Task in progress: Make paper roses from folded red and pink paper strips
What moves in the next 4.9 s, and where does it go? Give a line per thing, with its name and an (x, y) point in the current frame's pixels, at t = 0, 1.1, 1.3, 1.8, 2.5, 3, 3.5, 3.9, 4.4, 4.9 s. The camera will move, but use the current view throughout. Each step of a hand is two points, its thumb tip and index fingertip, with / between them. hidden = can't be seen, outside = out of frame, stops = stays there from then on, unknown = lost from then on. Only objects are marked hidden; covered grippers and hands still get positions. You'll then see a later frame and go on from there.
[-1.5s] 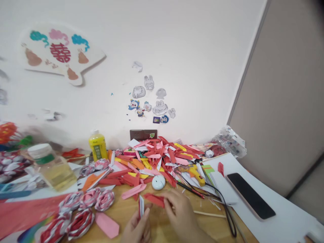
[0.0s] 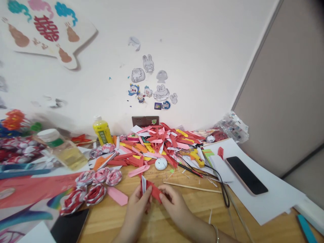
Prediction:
stack of folded red and white paper strips: (143, 185) (139, 188) (140, 188) (139, 188) (136, 186) (144, 191) (138, 187) (135, 187) (148, 193) (155, 190)
folded red paper strip: (155, 192) (153, 188) (154, 189) (154, 187) (153, 195) (158, 200) (154, 191) (154, 190) (157, 192) hidden
left hand: (154, 186)/(149, 194) (149, 182)/(147, 191) (151, 184)/(148, 192) (149, 182)/(147, 190) (149, 183)/(149, 188) (157, 189)/(157, 196) (150, 184)/(153, 186) (149, 182)/(151, 184) (148, 183)/(157, 193) unknown
right hand: (160, 194)/(155, 195) (163, 195)/(159, 197) (162, 195)/(158, 196) (162, 194)/(157, 195) (158, 205)/(150, 193) (155, 205)/(146, 191) (158, 197)/(159, 200) (159, 193)/(158, 189) (159, 196)/(160, 204) (159, 202)/(153, 203)

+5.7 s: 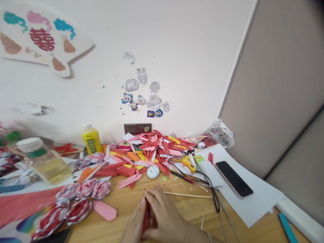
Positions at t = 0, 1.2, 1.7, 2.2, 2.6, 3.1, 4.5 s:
stack of folded red and white paper strips: (146, 213) hidden (138, 198) (134, 199) (136, 200) (131, 206) (145, 213)
folded white paper strip: hidden (192, 159) (166, 170) (149, 200) (148, 201) (142, 200) (147, 207)
right hand: outside/(142, 195) (193, 164)/(192, 168) (174, 174)/(170, 172) (154, 205)/(147, 200) (154, 202)/(151, 209) (152, 210)/(144, 199) (148, 218)/(143, 220)

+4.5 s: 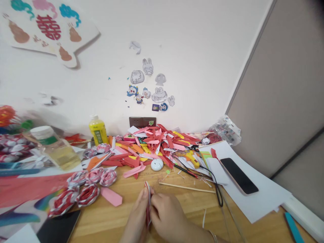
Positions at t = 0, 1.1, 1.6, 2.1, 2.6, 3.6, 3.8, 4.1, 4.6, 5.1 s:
stack of folded red and white paper strips: (148, 201) (140, 202) (147, 206) (148, 210) (147, 210) (141, 203) (139, 200) (138, 201) (129, 195) (129, 194)
folded pink paper strip: (134, 171) (134, 171) (134, 171) (134, 171) (134, 171) (134, 171) (136, 172) (133, 183) (133, 179) (133, 179)
folded red paper strip: hidden hidden hidden hidden hidden hidden hidden (147, 171) (138, 183) (138, 185)
left hand: (149, 191)/(153, 192) (140, 181)/(143, 184) (153, 186)/(153, 205) (153, 188)/(153, 201) (152, 188)/(153, 200) (140, 183)/(144, 194) (138, 181)/(144, 192) (137, 181)/(142, 189) (137, 179)/(137, 189) (136, 179)/(134, 188)
right hand: (151, 206)/(146, 208) (145, 212)/(148, 220) (141, 234)/(145, 183) (143, 241)/(146, 182) (143, 240)/(146, 182) (137, 164)/(134, 165) (139, 164)/(137, 167) (146, 169)/(147, 170) (140, 189)/(139, 192) (152, 153)/(153, 151)

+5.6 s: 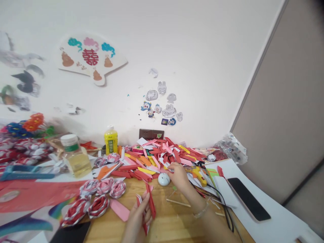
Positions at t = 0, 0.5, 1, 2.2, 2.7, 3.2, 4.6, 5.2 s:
stack of folded red and white paper strips: (142, 209) (144, 208) (146, 209) (148, 215) (147, 215) (146, 215) (148, 207) (146, 209)
folded red paper strip: (151, 200) (158, 205) (159, 204) (160, 209) (158, 210) stops
folded white paper strip: (169, 170) (162, 198) (161, 196) (160, 196) (158, 197) (157, 196) (159, 205) (158, 207)
left hand: (148, 193)/(146, 202) (159, 198)/(159, 210) (160, 198)/(158, 213) (160, 199)/(157, 206) (157, 199)/(153, 206) (156, 199)/(153, 203) (157, 197)/(157, 219) (155, 194)/(155, 207)
right hand: (168, 171)/(166, 171) (166, 205)/(160, 200) (164, 203)/(160, 189) (164, 203)/(157, 199) (163, 206)/(165, 212) (160, 206)/(152, 197) (161, 211)/(153, 199) (159, 212)/(152, 195)

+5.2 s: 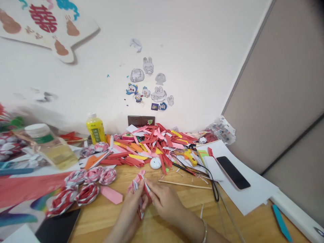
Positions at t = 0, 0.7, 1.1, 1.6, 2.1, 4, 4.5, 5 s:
folded red paper strip: (163, 164) (163, 164) (163, 164) (163, 164) (163, 164) (156, 174) stops
left hand: (145, 178)/(146, 190) (145, 178)/(145, 193) (145, 180)/(144, 193) (145, 179)/(144, 193) (145, 179)/(147, 185) (146, 178)/(147, 182) (146, 178)/(150, 190) (144, 177)/(147, 177)
right hand: (149, 193)/(143, 179) (150, 197)/(143, 182) (147, 196)/(138, 186) (145, 202)/(136, 194) (149, 203)/(137, 192) (166, 164)/(163, 164) (158, 180)/(153, 176) (159, 183)/(157, 183)

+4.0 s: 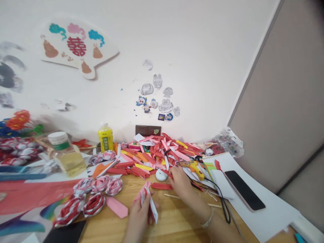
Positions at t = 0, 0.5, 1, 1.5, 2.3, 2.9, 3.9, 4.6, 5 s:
folded white paper strip: (153, 209) (153, 208) (151, 203) (155, 207) (158, 208) (157, 211) hidden (156, 207) (160, 205)
folded red paper strip: hidden (158, 190) (158, 194) (163, 192) (163, 199) (161, 199) (156, 198) (156, 198) (156, 194)
left hand: (153, 190)/(154, 194) (154, 190)/(157, 204) (151, 188)/(153, 189) (156, 190)/(155, 204) (160, 196)/(157, 204) (157, 193)/(155, 206) unknown
right hand: (172, 175)/(169, 176) (165, 192)/(160, 187) (165, 196)/(163, 196) (169, 194)/(166, 191) (162, 197)/(165, 203) (165, 200)/(155, 199) (161, 205)/(153, 196) (170, 191)/(168, 195) (160, 201)/(153, 199)

